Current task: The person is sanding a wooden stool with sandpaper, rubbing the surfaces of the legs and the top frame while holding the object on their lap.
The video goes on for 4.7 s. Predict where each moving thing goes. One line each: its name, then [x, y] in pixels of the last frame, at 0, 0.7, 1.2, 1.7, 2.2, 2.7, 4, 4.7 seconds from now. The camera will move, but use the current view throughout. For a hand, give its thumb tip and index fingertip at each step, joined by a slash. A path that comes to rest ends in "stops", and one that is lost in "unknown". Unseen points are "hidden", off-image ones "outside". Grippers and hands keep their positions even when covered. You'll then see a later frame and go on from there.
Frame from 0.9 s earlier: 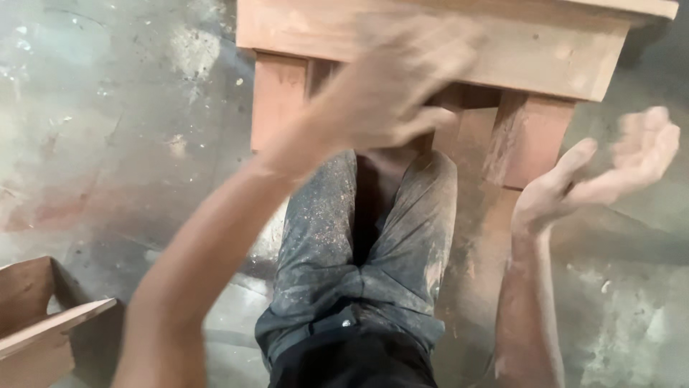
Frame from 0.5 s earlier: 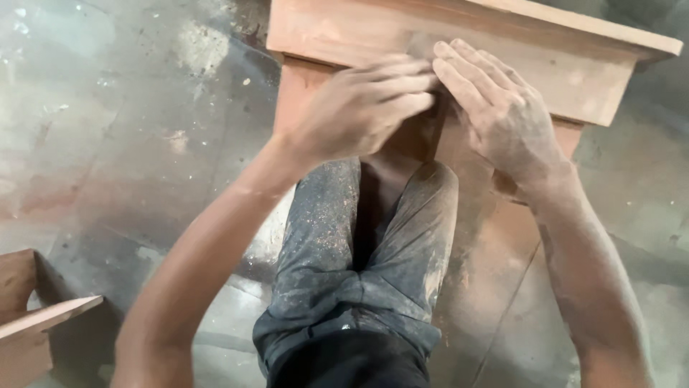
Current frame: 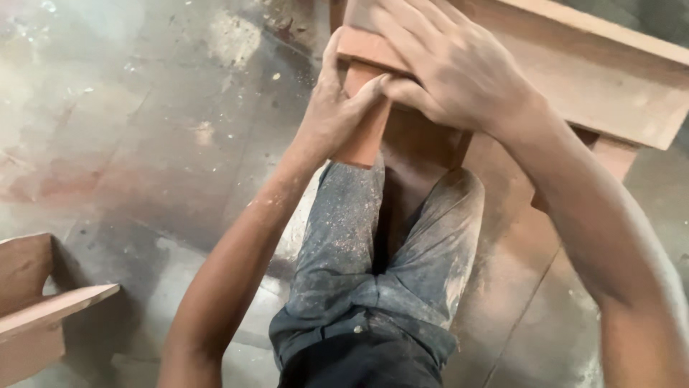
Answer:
wooden stool: [511, 81] [496, 78] [492, 75] [491, 69] [499, 69] [505, 78] [498, 75] [502, 70]
piece of sandpaper: [362, 14] [292, 11] [401, 37] [513, 64] [525, 61] hidden hidden hidden
left hand: [383, 83]/[334, 28] [384, 86]/[346, 30] [383, 80]/[341, 28] [382, 82]/[341, 33] [382, 81]/[344, 33] [384, 84]/[352, 36] [379, 80]/[337, 35] [367, 81]/[346, 36]
right hand: [385, 96]/[388, 15] [331, 86]/[322, 7] [414, 104]/[410, 27] [488, 118]/[499, 49] [506, 114]/[515, 49] [398, 106]/[403, 42] [425, 120]/[457, 54] [349, 85]/[358, 23]

